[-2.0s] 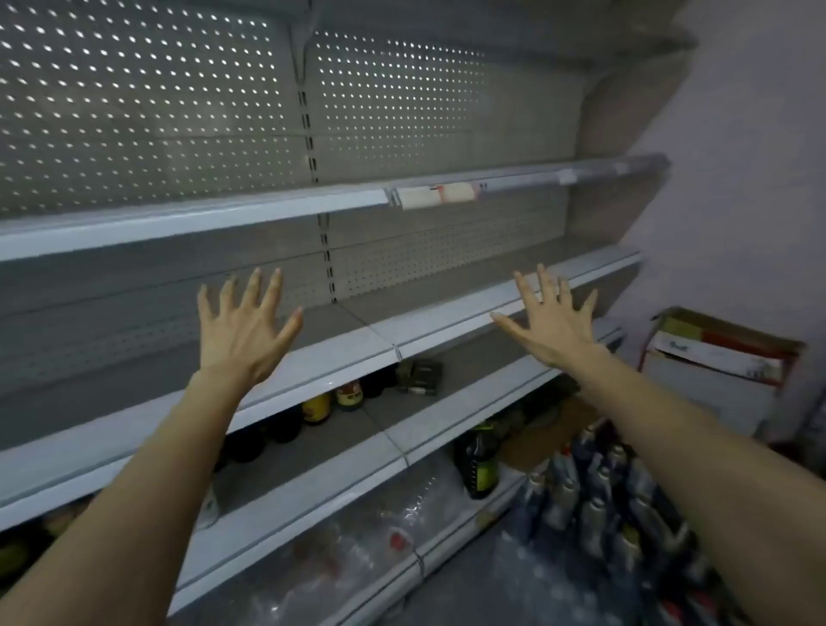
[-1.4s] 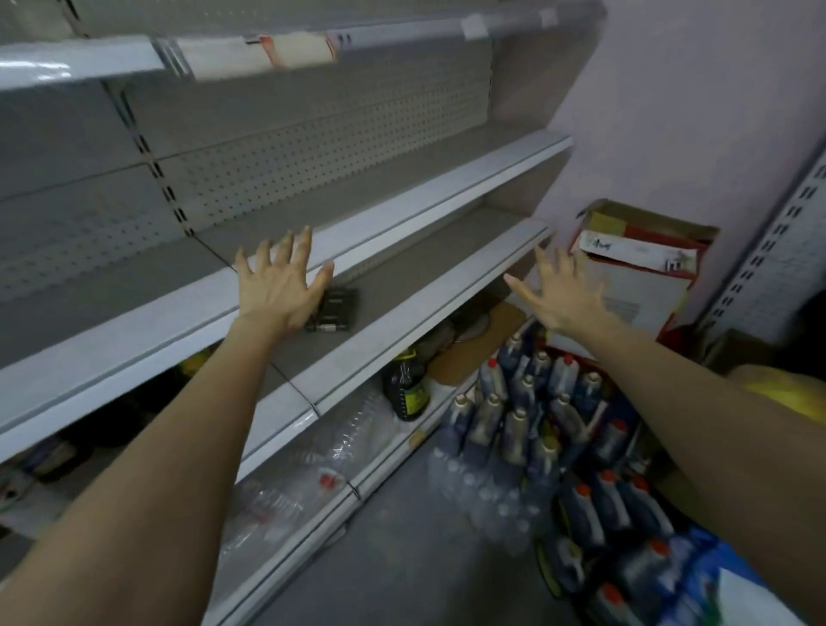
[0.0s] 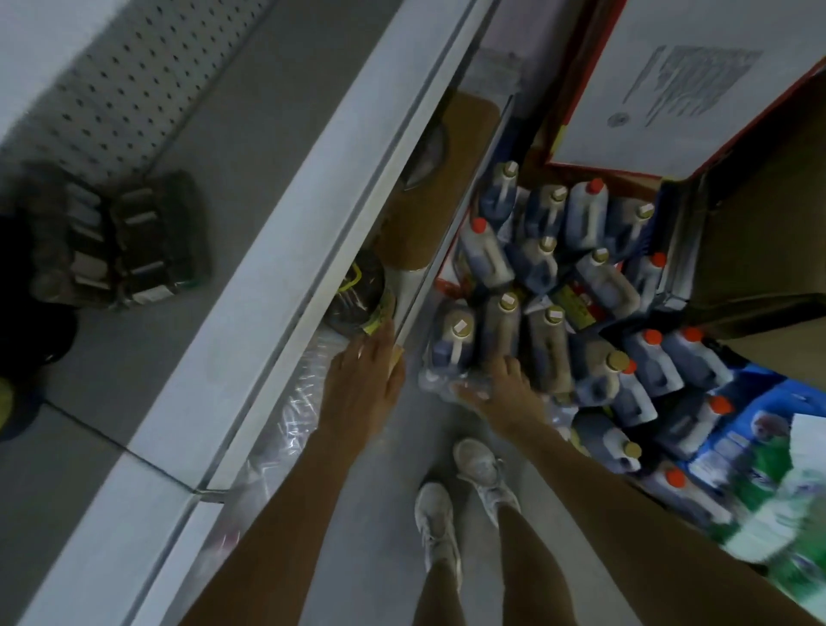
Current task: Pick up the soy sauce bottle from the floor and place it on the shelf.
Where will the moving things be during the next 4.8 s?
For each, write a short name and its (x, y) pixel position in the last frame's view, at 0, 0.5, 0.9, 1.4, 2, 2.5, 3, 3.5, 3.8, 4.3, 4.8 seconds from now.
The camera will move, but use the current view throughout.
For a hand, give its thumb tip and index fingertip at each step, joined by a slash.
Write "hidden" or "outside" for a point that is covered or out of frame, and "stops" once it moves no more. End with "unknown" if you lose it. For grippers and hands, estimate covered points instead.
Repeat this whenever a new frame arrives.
tapered soy sauce jug with gold cap and side handle: (452, 342) (451, 339) (454, 349) (447, 362) (600, 117) hidden hidden hidden hidden hidden hidden
left hand: (404, 357)/(388, 337) (405, 348)/(388, 317) (408, 362)/(380, 315) (438, 388)/(377, 303) (571, 343)/(468, 143) unknown
right hand: (450, 381)/(489, 357) (435, 339)/(455, 351) (436, 333)/(450, 339) (430, 358)/(444, 356) unknown

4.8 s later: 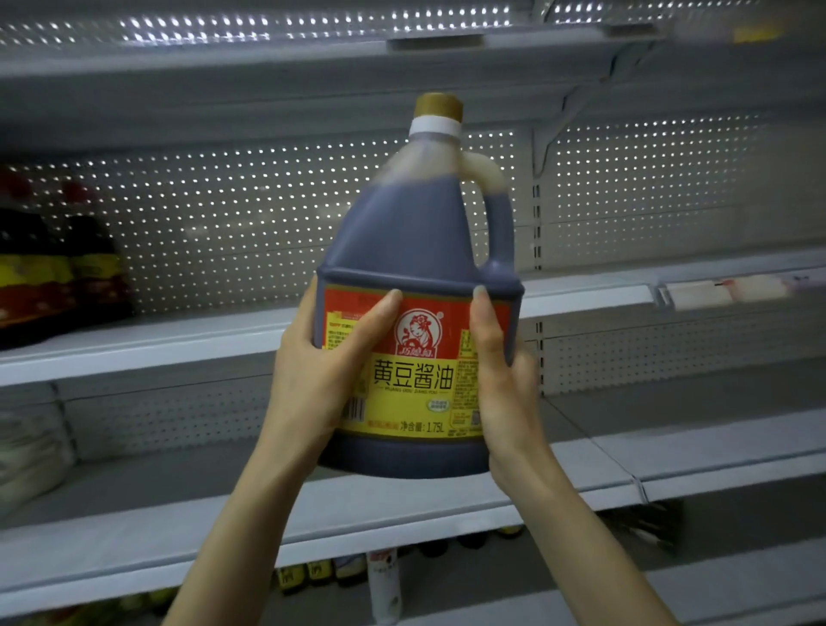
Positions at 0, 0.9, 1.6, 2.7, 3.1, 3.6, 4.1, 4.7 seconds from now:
tapered soy sauce jug with gold cap and side handle: (418, 299) (250, 244) (147, 260) (165, 259) (160, 259) (160, 259) (160, 259) hidden
left hand: (414, 300)/(381, 282) (218, 253)/(223, 241) (109, 249)/(127, 248) (146, 258)/(155, 271) (126, 251)/(104, 233) (184, 284)/(204, 243) (298, 331)/(337, 274) (533, 428)/(546, 343)
right hand: (466, 305)/(440, 315) (275, 259)/(286, 258) (153, 246)/(181, 261) (160, 316)/(218, 254) (182, 299)/(224, 256) (274, 291)/(322, 243) (465, 340)/(533, 270) outside

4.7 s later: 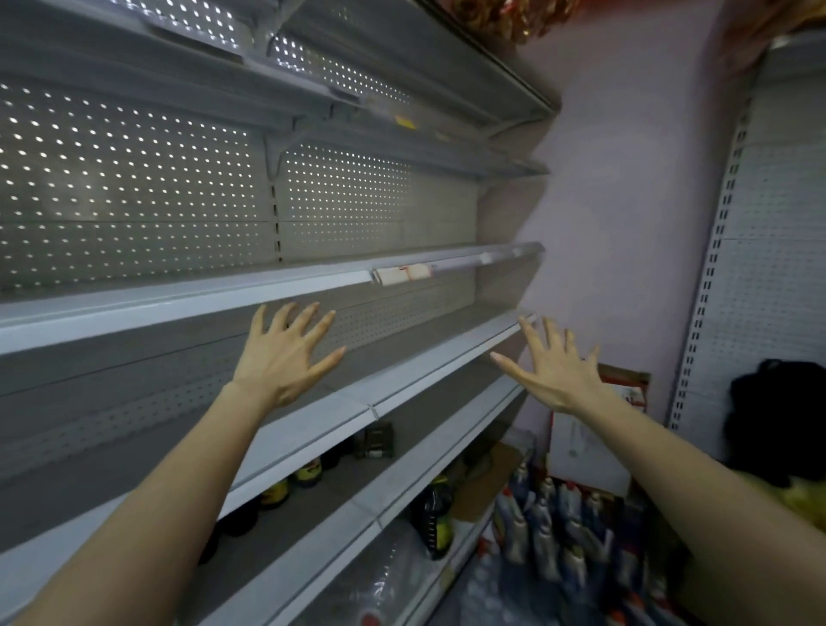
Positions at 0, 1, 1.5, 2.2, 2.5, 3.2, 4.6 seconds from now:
left hand: (342, 349)/(331, 304) (397, 383)/(398, 363) (460, 378)/(455, 361) (490, 387)/(486, 375) (494, 390)/(492, 380) (493, 448)/(491, 444) (494, 498)/(488, 486)
right hand: (496, 357)/(522, 314) (508, 404)/(538, 379) (554, 404)/(578, 389) (553, 405)/(573, 400) (534, 406)/(555, 404) (520, 466)/(540, 460) (503, 510)/(514, 521)

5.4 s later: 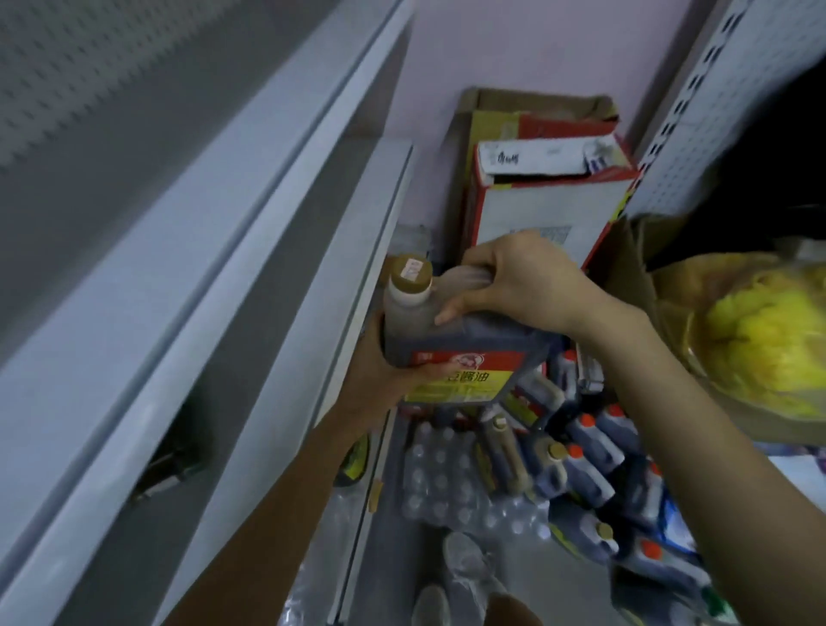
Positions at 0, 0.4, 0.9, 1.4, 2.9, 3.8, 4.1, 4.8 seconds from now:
square soy sauce jug with gold cap and top handle: (462, 342) (531, 175) outside hidden hidden hidden hidden hidden
left hand: (455, 366)/(411, 316) (538, 185)/(439, 157) unknown
right hand: (426, 317)/(466, 297) outside unknown

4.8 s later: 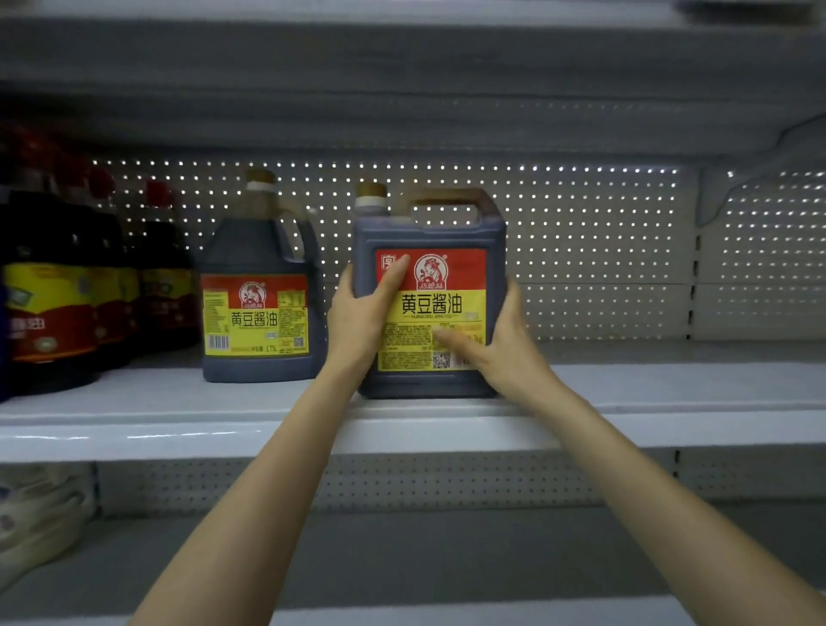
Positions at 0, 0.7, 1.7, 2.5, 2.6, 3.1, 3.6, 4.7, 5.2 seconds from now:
left hand: (415, 257)/(374, 258) (421, 308)/(381, 271) (673, 426)/(614, 329) outside outside outside outside outside outside
right hand: (424, 327)/(486, 267) (426, 348)/(483, 266) outside unknown

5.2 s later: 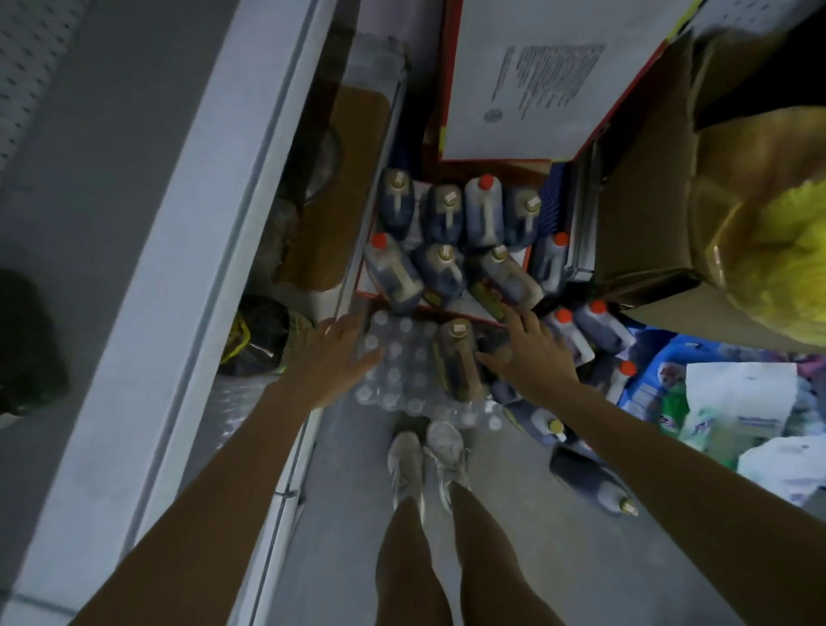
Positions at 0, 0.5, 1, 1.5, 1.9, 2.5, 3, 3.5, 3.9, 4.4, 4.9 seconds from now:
square soy sauce jug with gold cap and top handle: (458, 359) (458, 359) (448, 362) (424, 365) (419, 357) (429, 313) hidden hidden hidden hidden hidden
left hand: (384, 347)/(362, 313) (383, 382)/(366, 353) (389, 364)/(369, 332) (408, 384)/(386, 311) (397, 379)/(399, 326) (411, 349)/(375, 253) unknown
right hand: (479, 350)/(504, 302) (450, 359)/(477, 342) (427, 352)/(448, 356) (401, 357)/(417, 352) (396, 334)/(419, 327) (371, 271)/(431, 229) unknown

